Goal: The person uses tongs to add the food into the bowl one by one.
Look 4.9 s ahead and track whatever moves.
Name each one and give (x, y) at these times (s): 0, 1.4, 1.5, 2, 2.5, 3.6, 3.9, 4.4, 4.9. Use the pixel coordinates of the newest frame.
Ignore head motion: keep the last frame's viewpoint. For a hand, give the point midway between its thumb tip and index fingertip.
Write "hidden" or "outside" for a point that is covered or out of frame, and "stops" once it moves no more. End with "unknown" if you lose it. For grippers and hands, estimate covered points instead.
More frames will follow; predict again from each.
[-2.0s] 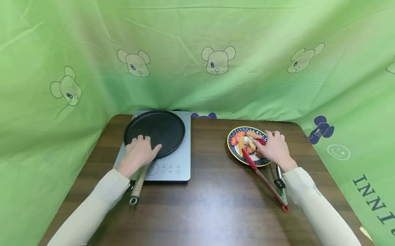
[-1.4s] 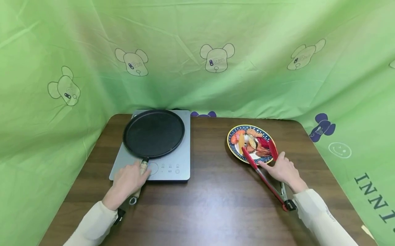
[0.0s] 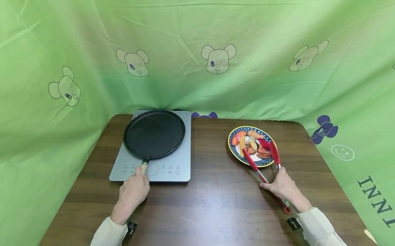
red-tipped metal tongs: (268, 169) (271, 158) (271, 158) (268, 155) (268, 155) (273, 154) (271, 153) (269, 152) (262, 154)
small pale cream food slice: (254, 145) hidden hidden hidden hidden (257, 138) (255, 136) (251, 134) (242, 134)
right hand: (276, 180) (283, 168) (282, 166) (278, 161) (278, 160) (280, 159) (280, 158) (280, 158) (272, 159)

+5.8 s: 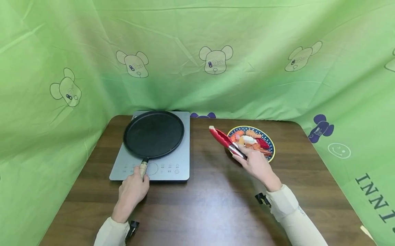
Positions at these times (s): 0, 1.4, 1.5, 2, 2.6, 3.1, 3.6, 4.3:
red-tipped metal tongs: (231, 145) (195, 144) (193, 143) (187, 141) (180, 137) (175, 134) (172, 132) (167, 131)
small pale cream food slice: (212, 128) (176, 130) (174, 129) (168, 128) (160, 126) (156, 123) (153, 121) (150, 120)
right hand: (239, 150) (203, 148) (201, 148) (195, 146) (187, 141) (182, 138) (178, 135) (174, 135)

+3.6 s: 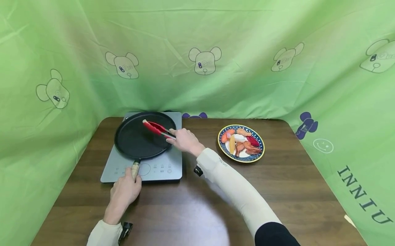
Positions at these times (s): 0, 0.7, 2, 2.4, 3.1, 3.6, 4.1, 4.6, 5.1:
red-tipped metal tongs: (164, 132) (159, 131) (155, 130) (154, 130) (163, 124) (184, 125) (213, 132) (234, 134) (240, 143)
right hand: (170, 135) (166, 135) (162, 136) (161, 137) (170, 130) (195, 133) (223, 141) (239, 138) (248, 149)

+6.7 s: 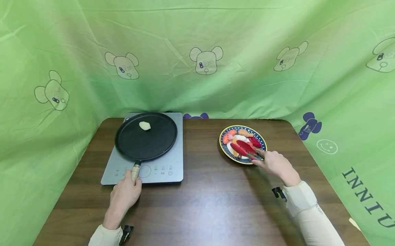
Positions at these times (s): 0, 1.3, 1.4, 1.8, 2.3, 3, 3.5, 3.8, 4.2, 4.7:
red-tipped metal tongs: (251, 152) (251, 154) (251, 153) (251, 151) (251, 148) (237, 143) (222, 142) (215, 142) (210, 141) (201, 141)
long golden-brown food slice: (235, 147) (235, 145) (235, 145) (232, 140) (232, 134) (218, 129) (201, 129) (194, 130) (189, 129) (179, 129)
right hand: (259, 156) (260, 160) (260, 158) (259, 155) (261, 154) (249, 149) (232, 148) (225, 148) (220, 147) (210, 146)

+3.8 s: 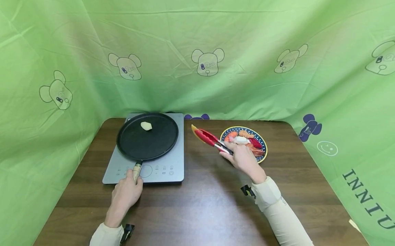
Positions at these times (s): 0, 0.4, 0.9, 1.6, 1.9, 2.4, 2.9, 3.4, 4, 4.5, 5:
red-tipped metal tongs: (216, 142) (211, 141) (202, 141) (186, 139) (180, 137) (168, 137) (161, 137) (158, 134) (154, 133) stops
long golden-brown food slice: (195, 130) (190, 129) (180, 128) (164, 129) (158, 128) (147, 129) (140, 130) stops
right hand: (225, 148) (220, 147) (211, 146) (195, 146) (190, 144) (179, 144) (172, 141) (168, 139) (164, 138) stops

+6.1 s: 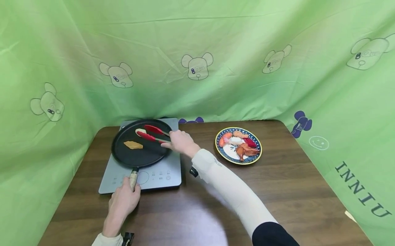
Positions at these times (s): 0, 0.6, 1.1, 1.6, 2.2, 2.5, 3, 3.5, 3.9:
red-tipped metal tongs: (157, 135) (175, 133) (197, 128) (216, 129) (235, 136) (242, 139) (248, 144) stops
right hand: (170, 144) (187, 140) (210, 138) (228, 142) (249, 147) (255, 146) (261, 149) stops

